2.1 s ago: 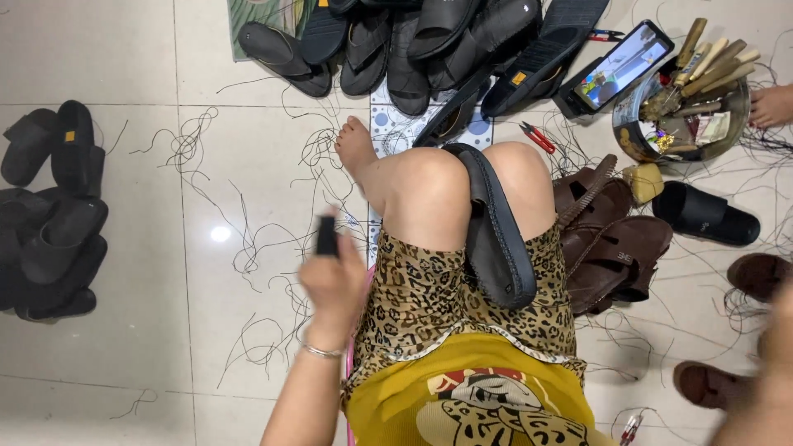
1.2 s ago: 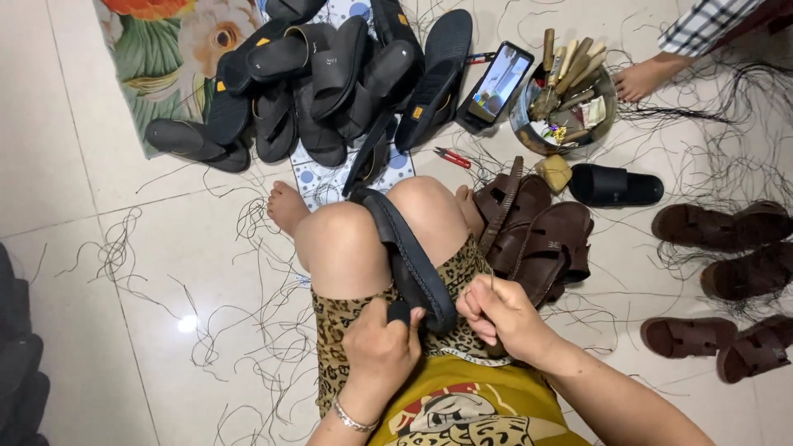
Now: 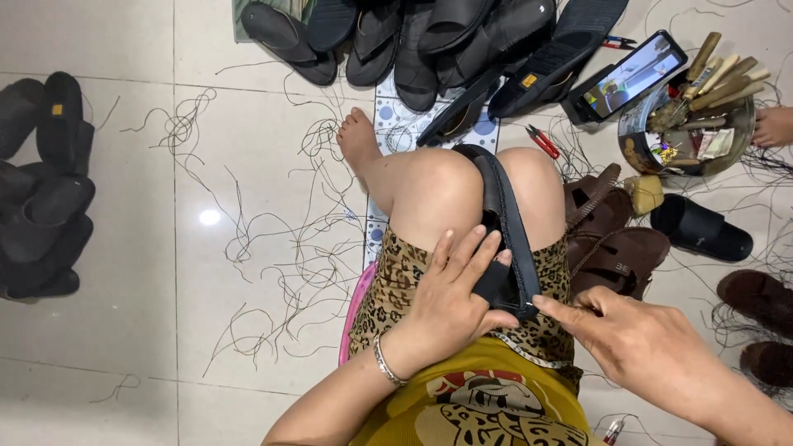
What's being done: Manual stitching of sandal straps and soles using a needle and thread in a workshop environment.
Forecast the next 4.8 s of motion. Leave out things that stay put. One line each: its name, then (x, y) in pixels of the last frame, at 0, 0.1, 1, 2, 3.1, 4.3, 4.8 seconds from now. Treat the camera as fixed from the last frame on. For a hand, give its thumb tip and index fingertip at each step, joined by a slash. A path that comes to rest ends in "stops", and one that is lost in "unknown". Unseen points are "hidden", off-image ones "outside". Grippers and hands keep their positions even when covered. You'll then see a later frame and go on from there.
stitching awl: (572, 312) (573, 310) (588, 311) (592, 312) (552, 302) (643, 331) (594, 348)
black stitching thread: hidden hidden hidden hidden (521, 298) (550, 305) (528, 315)
left hand: (524, 327)/(468, 314) (524, 322)/(485, 291) (529, 320)/(515, 252) (531, 311)/(521, 245) (517, 357)/(525, 346) (500, 276)/(489, 286) (486, 277)/(488, 266)
right hand: (582, 334)/(540, 298) (588, 333)/(543, 300) (599, 334)/(556, 300) (613, 339)/(556, 299) (550, 312)/(540, 281) (616, 327)/(607, 325) (563, 347)/(550, 350)

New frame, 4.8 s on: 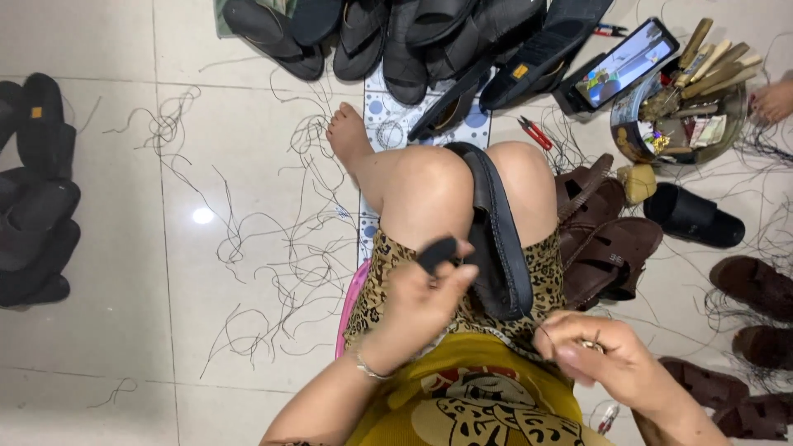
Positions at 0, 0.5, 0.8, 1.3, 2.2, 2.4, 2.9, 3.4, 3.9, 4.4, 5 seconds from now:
black slide sandal with stitched sole: (496, 230) (496, 230) (496, 230) (496, 230) (496, 230) (496, 230) (495, 221) (490, 212) (490, 220) stops
stitching awl: (587, 347) (575, 328) (568, 319) (555, 292) (619, 271) (589, 306) (571, 301) (532, 293) (526, 293) (529, 297) (537, 295)
black stitching thread: (520, 315) (476, 321) (498, 287) (425, 274) (423, 283) hidden hidden hidden (490, 284) (489, 290) (503, 290)
left hand: (477, 278)/(480, 266) (441, 338)/(420, 349) (406, 255)/(433, 255) (296, 189)/(313, 204) (299, 241)/(289, 245) (384, 250)/(351, 209) (515, 316)/(473, 290) (515, 311)/(501, 247) (486, 296)/(486, 298) (473, 319)/(478, 315) (485, 325)/(494, 307)
right hand: (556, 346)/(543, 350) (768, 229)/(741, 246) (539, 319)/(525, 280) (543, 268)/(549, 303) (605, 286)/(612, 228) (575, 317)/(552, 274) (577, 326)/(533, 294) (530, 309)/(528, 286) (533, 302)/(536, 286) (532, 304)/(533, 285) (544, 300)/(536, 289)

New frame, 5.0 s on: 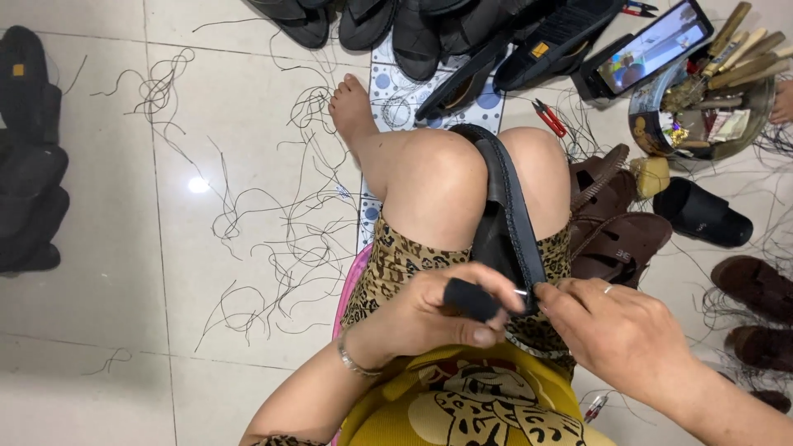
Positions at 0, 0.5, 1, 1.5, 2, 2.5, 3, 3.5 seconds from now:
stitching awl: (545, 297) (629, 316) (617, 292) (558, 342) (569, 302) (579, 266) (633, 274) (579, 293)
black stitching thread: (515, 297) (549, 294) (552, 294) (522, 307) (534, 283) (438, 265) (430, 281) hidden
left hand: (494, 333)/(505, 315) (501, 292)/(482, 320) (503, 286)/(487, 316) (524, 309)/(536, 306) (441, 290)/(465, 301) (324, 175)/(329, 206) (302, 232)/(311, 236) (528, 331)/(488, 272)
right hand: (552, 303)/(545, 290) (637, 334)/(595, 279) (594, 304)/(582, 321) (522, 325)/(517, 311) (659, 238)/(663, 216) (581, 257)/(572, 298) (613, 291)/(604, 222) (582, 315)/(538, 282)

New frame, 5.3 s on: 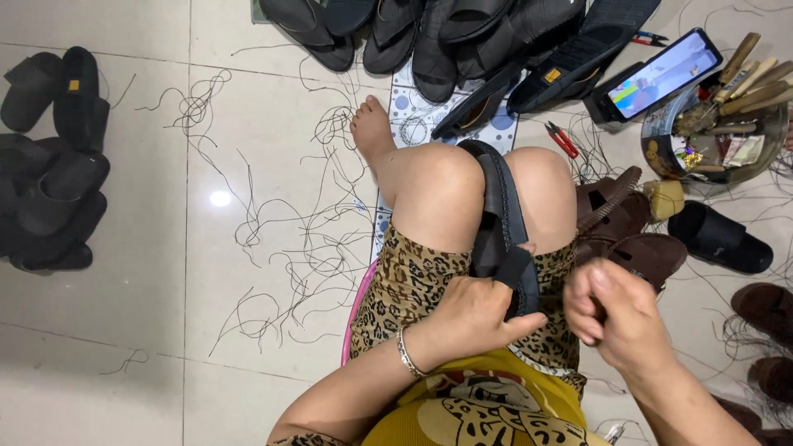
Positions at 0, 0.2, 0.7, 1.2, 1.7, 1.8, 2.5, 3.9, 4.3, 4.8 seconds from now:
black slide sandal with stitched sole: (499, 225) (495, 223) (490, 235) (478, 238) (479, 237) (479, 237) (480, 235) (493, 242) (489, 239) (484, 247)
stitching awl: (595, 305) (618, 301) (659, 295) (521, 334) (503, 322) (503, 321) (499, 310) (520, 319) (512, 314) (507, 326)
black stitching thread: (555, 290) (528, 294) (481, 301) hidden hidden hidden hidden hidden hidden (452, 335)
left hand: (543, 321)/(517, 267) (538, 314)/(507, 277) (333, 264)/(334, 257) (484, 334)/(432, 343) (483, 325)/(436, 338) (483, 325)/(436, 337) (488, 325)/(441, 337) (496, 336)/(454, 346) (494, 330)/(454, 341) (437, 338)/(439, 349)

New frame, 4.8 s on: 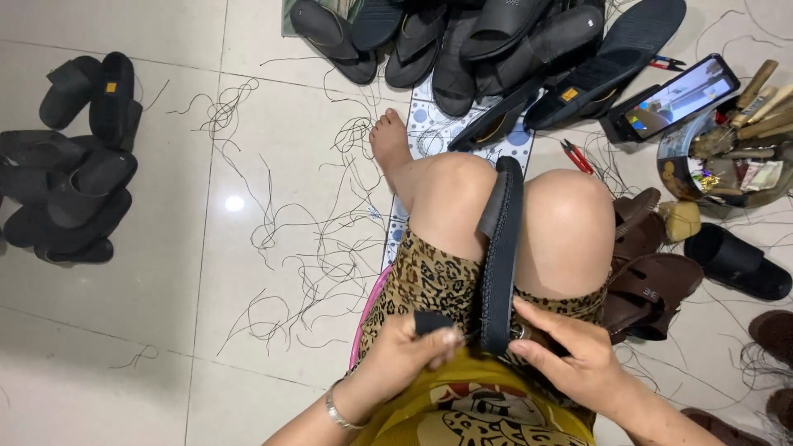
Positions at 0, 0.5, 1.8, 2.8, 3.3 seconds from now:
stitching awl: (523, 332) (528, 335) (558, 346) (592, 359) (607, 390)
black stitching thread: (468, 336) (482, 326) hidden hidden hidden
left hand: (453, 338)/(455, 349) (477, 326)/(482, 319) (520, 347)/(490, 255) (534, 361)/(498, 275) (543, 347)/(517, 303)
right hand: (515, 348)/(522, 302) (519, 350)/(519, 303) (555, 352)/(551, 297) (604, 347)/(595, 307) (610, 389)/(580, 410)

